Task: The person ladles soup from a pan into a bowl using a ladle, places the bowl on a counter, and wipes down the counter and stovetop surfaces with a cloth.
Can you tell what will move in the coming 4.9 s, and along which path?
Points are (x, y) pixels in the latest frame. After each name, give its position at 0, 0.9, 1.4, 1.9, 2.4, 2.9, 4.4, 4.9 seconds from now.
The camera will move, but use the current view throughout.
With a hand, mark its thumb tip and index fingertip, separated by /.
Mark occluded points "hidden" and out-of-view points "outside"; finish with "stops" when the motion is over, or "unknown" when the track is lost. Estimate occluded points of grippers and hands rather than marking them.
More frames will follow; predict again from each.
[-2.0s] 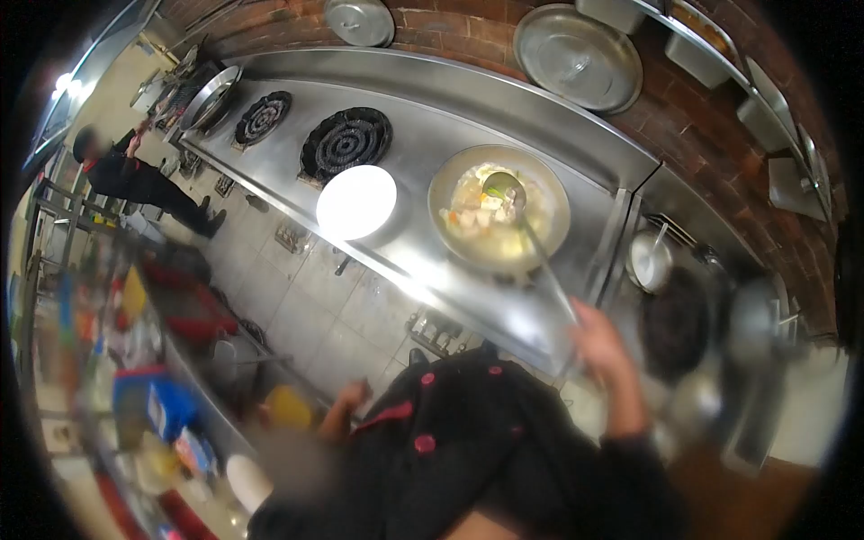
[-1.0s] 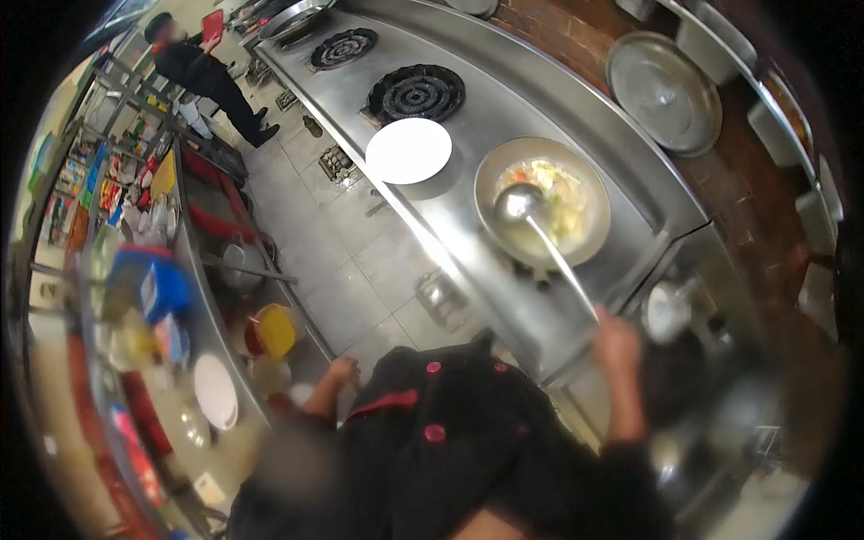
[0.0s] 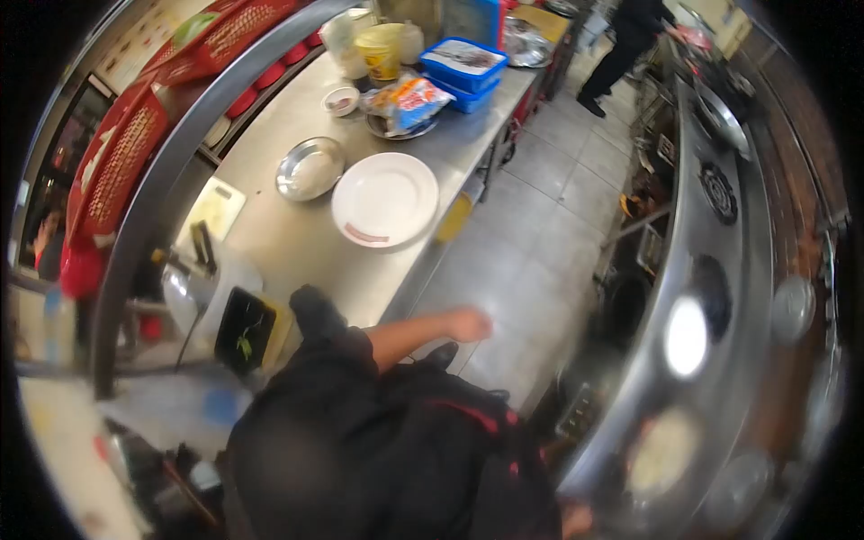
steel wok: (661, 454) (661, 454) (661, 454) (661, 454) (661, 454) (661, 454) (689, 438) (696, 413)
red and grey cloth: hidden hidden hidden (822, 264) outside (608, 511) (647, 487) (659, 465)
right hand: (580, 510)/(580, 514) (570, 368)/(576, 353) (539, 336)/(546, 325) (720, 367)/(705, 313) outside (617, 525)/(617, 512) (649, 482)/(649, 483) (661, 458)/(659, 460)

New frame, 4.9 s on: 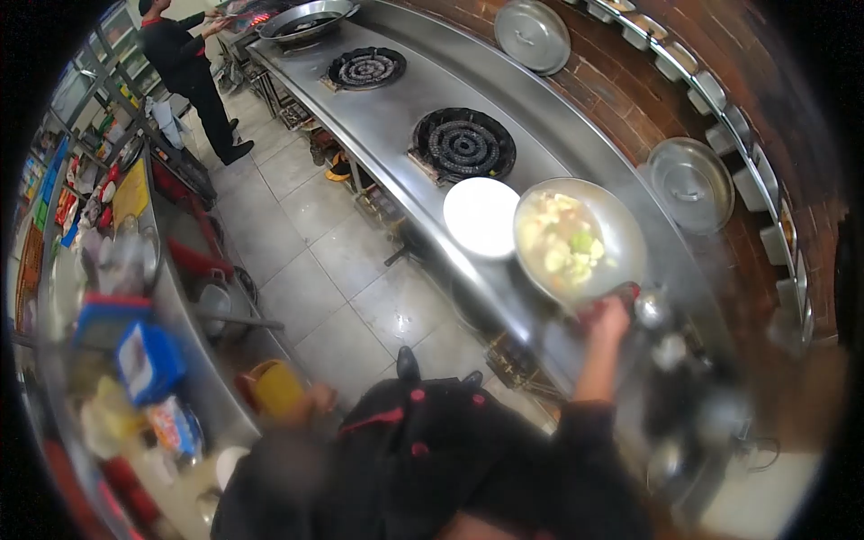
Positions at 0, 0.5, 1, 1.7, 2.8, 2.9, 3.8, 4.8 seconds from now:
long-handled steel ladle: (648, 312) (648, 312) (648, 312) (648, 312) (648, 312) (648, 312) (630, 334) (539, 178)
steel wok: (579, 243) (579, 230) (578, 228) (575, 220) (577, 226) (587, 233) (673, 423) (590, 240)
red and grey cloth: (610, 301) (612, 283) (613, 280) (613, 270) (608, 289) (612, 304) (655, 480) (614, 296)
left hand: (336, 397)/(333, 400) (326, 413)/(324, 419) (323, 400)/(324, 407) (324, 398)/(326, 405) (352, 381)/(346, 381) (373, 366)/(363, 367) (597, 388)/(590, 379) (474, 154)/(483, 145)
right hand: (604, 298)/(604, 297) (607, 282)/(607, 279) (614, 273)/(615, 271) (617, 259)/(620, 255) (610, 283)/(613, 281) (614, 298)/(618, 295) (660, 477)/(664, 474) (621, 290)/(625, 289)

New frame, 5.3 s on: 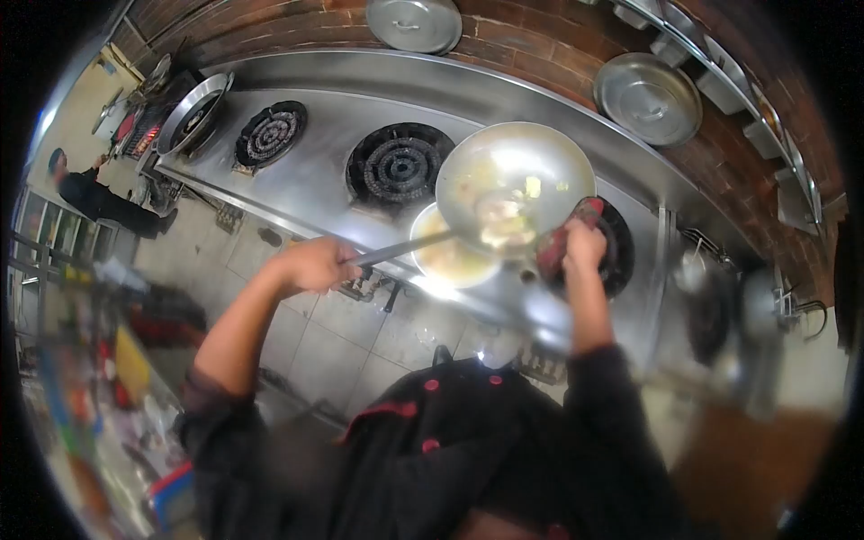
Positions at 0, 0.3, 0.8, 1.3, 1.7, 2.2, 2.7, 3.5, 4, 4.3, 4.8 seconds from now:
long-handled steel ladle: (439, 238) (439, 232) (420, 218) (407, 248) (395, 207) (533, 196) (484, 191) (508, 262) (424, 244) (404, 270) (408, 218)
steel wok: (514, 189) (530, 191) (582, 220) (593, 233) (589, 229) (565, 211) (566, 215) (567, 218) (592, 233) stops
red and grey cloth: (568, 231) (580, 244) (616, 278) (624, 292) (623, 288) (610, 271) (610, 274) (604, 277) (622, 295) (625, 298) (621, 303)
left hand: (356, 273)/(351, 273) (342, 270)/(343, 274) (309, 275)/(314, 269) (324, 305)/(324, 295) (291, 273)/(298, 247) (429, 224)/(446, 203) (381, 238)/(388, 206) (392, 297)/(391, 292) (309, 304)/(314, 288) (311, 321)/(317, 312) (296, 302)/(299, 271)
right hand: (569, 224)/(573, 218) (586, 234)/(589, 231) (622, 269)/(625, 266) (632, 284)/(636, 282) (630, 279)/(635, 277) (615, 262)/(618, 258) (616, 265)/(618, 259) (611, 269)/(615, 264) (629, 287)/(636, 283) (633, 290)/(640, 286) (630, 295)/(635, 292)

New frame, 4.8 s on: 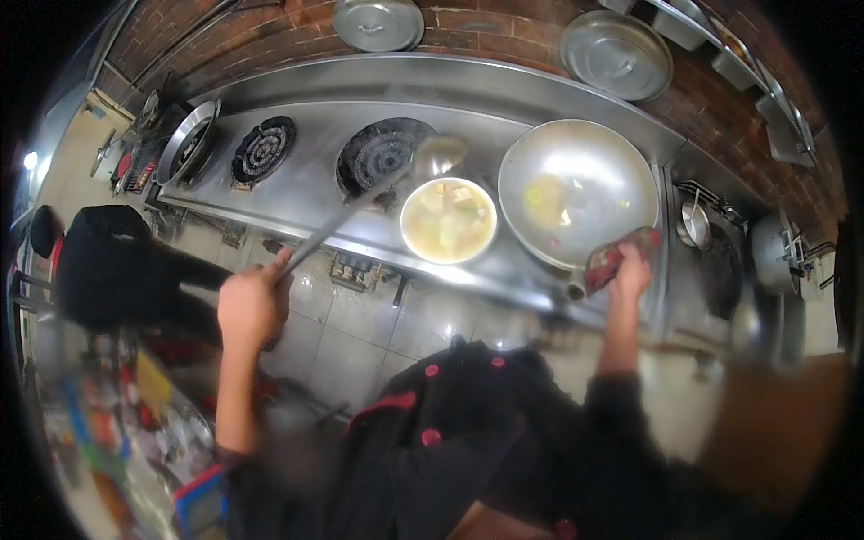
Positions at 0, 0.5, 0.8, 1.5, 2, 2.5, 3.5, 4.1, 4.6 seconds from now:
long-handled steel ladle: (378, 190) (462, 186) (483, 228) (515, 224) (484, 217) (404, 238) (415, 267) (412, 260) (389, 257)
steel wok: (578, 194) (560, 180) (554, 184) (539, 182) (572, 197) (617, 249) (635, 267) (603, 272) (580, 270)
red and grey cloth: (617, 256) (605, 240) (594, 238) (586, 235) (610, 260) (641, 318) (643, 330) (629, 339) (615, 338)
left hand: (286, 282)/(286, 253) (375, 237)/(374, 216) (390, 278)/(388, 263) (439, 267)/(438, 269) (385, 278)/(392, 267) (331, 310)/(336, 300) (362, 358)/(354, 343) (355, 352)/(344, 329) (335, 343)/(329, 325)
right hand: (624, 246)/(630, 244) (610, 232)/(616, 226) (599, 229)/(603, 226) (589, 229)/(593, 224) (615, 255)/(621, 251) (647, 313)/(653, 304) (650, 325)/(652, 320) (633, 335)/(637, 326) (617, 335)/(621, 326)

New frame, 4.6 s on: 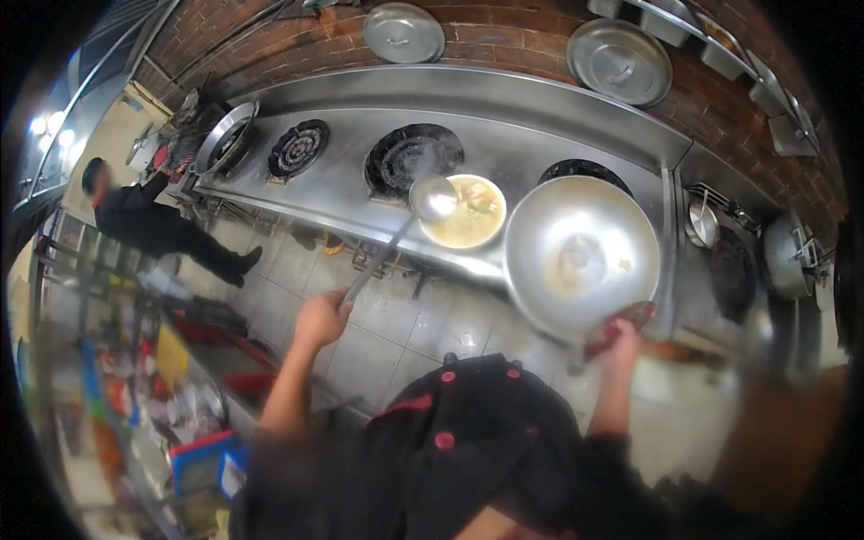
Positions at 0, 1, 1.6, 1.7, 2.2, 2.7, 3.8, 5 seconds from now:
long-handled steel ladle: (402, 232) (402, 228) (465, 243) (470, 238) (399, 218) (402, 229) (420, 227) (418, 236)
steel wok: (582, 258) (559, 265) (558, 254) (561, 253) (565, 254) (562, 257) (560, 259) (576, 263)
red and grey cloth: (617, 325) (595, 330) (594, 316) (595, 317) (600, 318) (597, 321) (594, 320) (604, 327)
left hand: (348, 304)/(344, 290) (339, 290)/(341, 283) (378, 311)/(381, 287) (374, 309)/(377, 286) (345, 289)/(341, 274) (354, 291)/(350, 279) (355, 289)/(355, 280) (370, 291)/(365, 280)
right hand: (619, 322)/(623, 314) (595, 324)/(602, 317) (594, 311)/(599, 305) (596, 310)/(601, 304) (601, 314)/(607, 308) (599, 317)/(605, 310) (597, 315)/(602, 309) (606, 322)/(611, 317)

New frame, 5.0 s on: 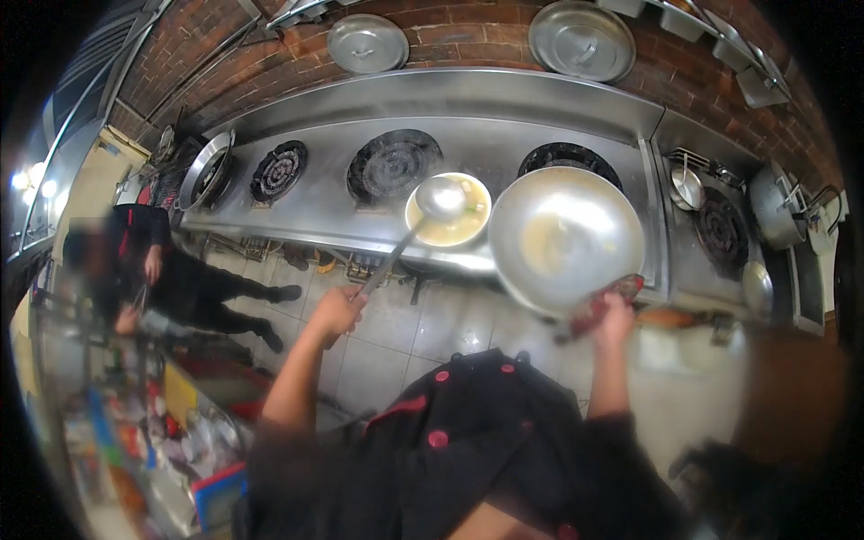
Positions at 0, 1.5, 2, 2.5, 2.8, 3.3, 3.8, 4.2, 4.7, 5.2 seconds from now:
long-handled steel ladle: (408, 238) (451, 232) (408, 212) (399, 234) (399, 232) (399, 232) (439, 218) (478, 232) (402, 219) (399, 227)
steel wok: (567, 243) (549, 239) (555, 235) (567, 245) (567, 247) (566, 248) (558, 245) (558, 238) (569, 239) (571, 243)
left hand: (368, 298)/(361, 288) (372, 309)/(371, 287) (358, 292)/(352, 273) (358, 298)/(353, 290) (358, 296)/(352, 289) (358, 293)/(353, 285) (353, 298)/(357, 286) (389, 305)/(389, 280) (353, 292)/(348, 273) (353, 296)/(346, 281)

